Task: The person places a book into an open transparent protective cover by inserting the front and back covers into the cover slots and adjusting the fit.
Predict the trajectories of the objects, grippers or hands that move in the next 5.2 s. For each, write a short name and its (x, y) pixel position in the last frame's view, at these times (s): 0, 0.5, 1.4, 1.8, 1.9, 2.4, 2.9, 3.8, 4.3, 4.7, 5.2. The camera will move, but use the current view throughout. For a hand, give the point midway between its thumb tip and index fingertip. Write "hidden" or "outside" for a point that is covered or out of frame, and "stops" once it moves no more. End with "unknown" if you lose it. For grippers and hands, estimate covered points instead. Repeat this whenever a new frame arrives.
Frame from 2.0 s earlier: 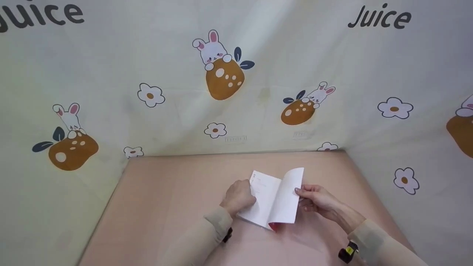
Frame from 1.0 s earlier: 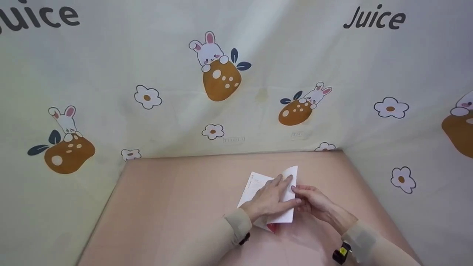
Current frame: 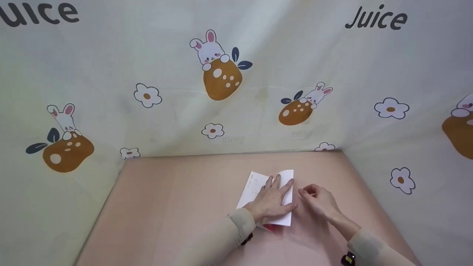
transparent plastic book cover: (297, 218) (298, 219) (300, 224) (301, 224) (300, 224) (301, 225) stops
left hand: (292, 193) (292, 198) (292, 206) (293, 207) (293, 206) (289, 209) (289, 215) (290, 209) (292, 208) (292, 211) (289, 203)
right hand: (298, 193) (303, 196) (300, 202) stops

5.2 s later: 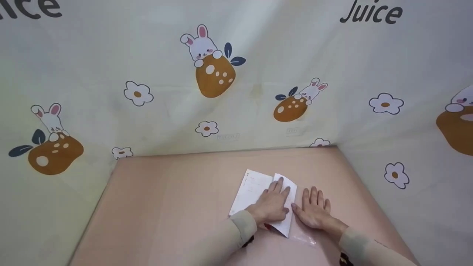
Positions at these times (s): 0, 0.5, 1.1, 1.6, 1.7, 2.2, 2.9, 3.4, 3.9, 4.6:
transparent plastic book cover: (298, 225) (299, 226) (306, 235) (310, 236) (310, 237) (313, 234) (311, 218) (312, 216) (312, 216) (310, 209)
left hand: (285, 200) (276, 190) (285, 192) (289, 203) (289, 206) (291, 209) (293, 209) unknown
right hand: (297, 198) (297, 198) (297, 197) (297, 198) (297, 198) (298, 196) (304, 189) (302, 189) (302, 185) (298, 179)

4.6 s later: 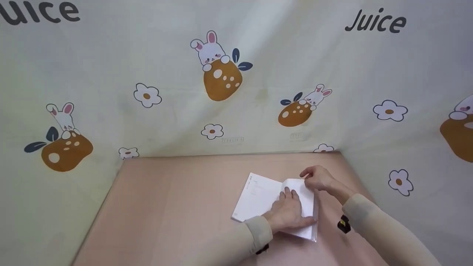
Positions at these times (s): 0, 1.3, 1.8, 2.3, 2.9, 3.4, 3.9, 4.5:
pink paperback book: (275, 206) (263, 202) stops
transparent plastic book cover: (313, 214) (275, 204) (265, 206) (262, 203) stops
left hand: (302, 207) (281, 202) (268, 197) (255, 193) (250, 196) (252, 204) (267, 211) (269, 214)
right hand: (301, 183) (302, 179) (302, 184) (301, 189) stops

